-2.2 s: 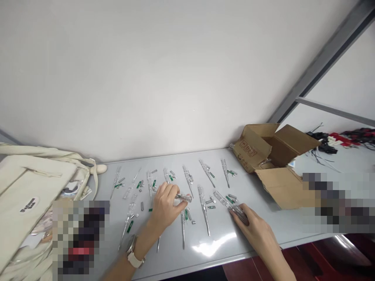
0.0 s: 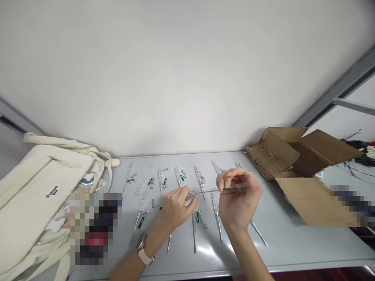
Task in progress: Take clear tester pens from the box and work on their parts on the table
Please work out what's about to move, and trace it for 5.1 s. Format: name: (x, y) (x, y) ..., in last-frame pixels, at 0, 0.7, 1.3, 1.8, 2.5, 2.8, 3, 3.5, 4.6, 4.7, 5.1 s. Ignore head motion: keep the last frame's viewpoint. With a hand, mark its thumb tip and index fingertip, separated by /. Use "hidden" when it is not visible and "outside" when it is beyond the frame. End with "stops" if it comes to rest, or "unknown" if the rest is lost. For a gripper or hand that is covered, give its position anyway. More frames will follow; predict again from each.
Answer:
clear tester pen: (189, 197) (191, 199) (189, 197) (188, 200) (187, 200) (187, 200) (186, 202) (187, 205) (176, 190) stops
clear tester pen: (227, 190) (221, 191) (219, 188) (218, 189) (221, 189) (220, 191) (219, 192) (217, 196) (205, 181) (206, 181) (208, 181)
left hand: (193, 194)/(188, 200) (194, 196)/(187, 205) (192, 195)/(185, 203) (193, 201)/(182, 203) (193, 204)/(181, 204) (194, 204)/(182, 205) (194, 205)/(181, 204) (195, 207)/(179, 205) (177, 193)/(171, 196) (181, 193)/(172, 196) (183, 185)/(173, 196)
right hand: (250, 171)/(233, 181) (247, 167)/(245, 193) (241, 163)/(241, 187) (239, 164)/(241, 188) (246, 165)/(247, 190) (243, 167)/(245, 191) (244, 169)/(245, 193) (239, 171)/(242, 195) (216, 179)/(210, 179) (214, 179)/(211, 179) (212, 176)/(217, 184)

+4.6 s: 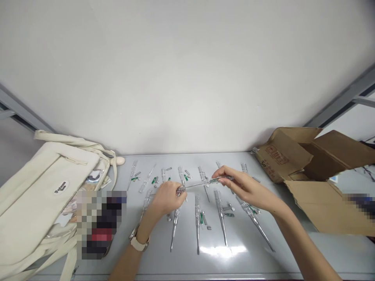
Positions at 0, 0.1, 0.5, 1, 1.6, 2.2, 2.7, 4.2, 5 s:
clear tester pen: (180, 190) (181, 190) (181, 190) (180, 188) (180, 188) (187, 172) (191, 160) (180, 153) (185, 153)
clear tester pen: (210, 182) (211, 182) (214, 182) (212, 182) (214, 184) (225, 176) (219, 162) (227, 162) (197, 154)
left hand: (181, 193)/(175, 196) (185, 193)/(176, 196) (187, 185)/(177, 196) (185, 183)/(176, 195) (186, 183)/(176, 195) (183, 181)/(175, 192) (199, 165)/(197, 158) (190, 161)/(186, 161) (185, 156)/(187, 156)
right hand: (222, 181)/(216, 180) (220, 181)/(216, 180) (218, 177)/(222, 186) (220, 176)/(218, 179) (222, 176)/(221, 184) (233, 172)/(230, 177) (225, 157)/(223, 161) (234, 156)/(232, 158) (195, 160)/(196, 157)

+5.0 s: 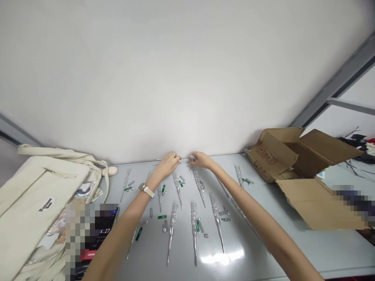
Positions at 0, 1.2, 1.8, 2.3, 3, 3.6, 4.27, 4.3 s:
left hand: (179, 162)/(181, 162) (179, 162)/(181, 160) (178, 163)/(180, 162) (178, 163)/(179, 162) (182, 164)/(184, 168) (179, 164)/(183, 161) (181, 155)/(180, 156) (181, 155)/(180, 157)

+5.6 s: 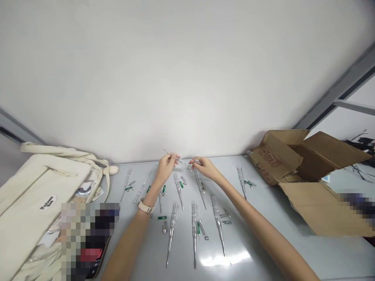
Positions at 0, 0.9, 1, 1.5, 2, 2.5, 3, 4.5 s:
clear tester pen: (175, 158) (177, 161) (175, 161) (171, 160) (171, 160) (179, 162) (182, 164) (187, 166)
clear tester pen: (195, 162) (191, 161) (195, 158) (193, 171) (197, 168) (218, 169) (221, 169) (235, 166)
left hand: (177, 154)/(179, 158) (179, 156)/(181, 161) (177, 156)/(178, 161) (170, 153)/(168, 158) (167, 154)/(168, 159) (180, 160)/(176, 161) (185, 166)/(183, 164) (196, 170)/(198, 169)
right hand: (194, 164)/(189, 165) (186, 162)/(189, 164) (190, 158)/(191, 160) (194, 176)/(192, 176) (196, 169)/(194, 169) (215, 170)/(212, 171) (218, 169)/(215, 170) (229, 164)/(228, 166)

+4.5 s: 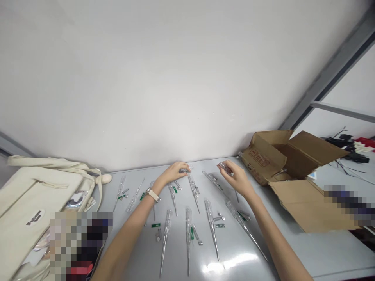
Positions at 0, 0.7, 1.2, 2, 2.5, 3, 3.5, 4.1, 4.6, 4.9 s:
clear tester pen: (226, 169) (255, 176) (280, 173) hidden hidden hidden hidden hidden hidden hidden
clear tester pen: hidden hidden (127, 236) (127, 236) (127, 236) (127, 225) (125, 224) (120, 228) (120, 224) (120, 225)
left hand: (189, 175)/(192, 173) (159, 214)/(166, 213) (168, 261)/(176, 261) (183, 228)/(187, 234) (131, 228)/(131, 223) (138, 216)/(135, 217) (135, 215)/(133, 218) (127, 214)/(126, 213) stops
right hand: (220, 167)/(219, 169) (251, 177)/(248, 171) (280, 165)/(278, 167) (291, 207)/(286, 201) (205, 234)/(199, 234) (160, 224)/(152, 225) (144, 230)/(140, 230) (139, 230)/(140, 232) (135, 236)/(133, 237) (136, 236)/(136, 240)

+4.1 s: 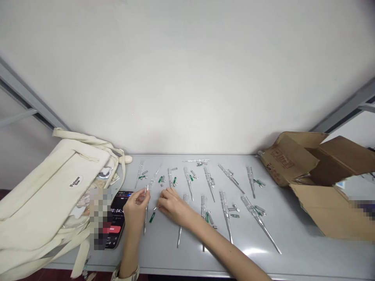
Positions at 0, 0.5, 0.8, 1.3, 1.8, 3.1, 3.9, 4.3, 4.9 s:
clear tester pen: (146, 201) (147, 197) (146, 198) (151, 202) (168, 201) (167, 196) (166, 197) stops
small green circuit board: (152, 217) (152, 217) (150, 214) (164, 204) (181, 194) (184, 188) (183, 189) (182, 188) (179, 186)
left hand: (149, 191)/(146, 191) (150, 193)/(147, 191) (150, 193)/(147, 193) (155, 199)/(152, 198) (180, 198)/(183, 194) (180, 188)/(180, 188) stops
right hand: (159, 206)/(159, 208) (155, 210)/(153, 211) (155, 210)/(155, 213) (169, 205)/(168, 206) (185, 195)/(183, 196) (186, 190)/(187, 184) (185, 191)/(185, 188) (186, 190)/(183, 188) (185, 188)/(185, 188)

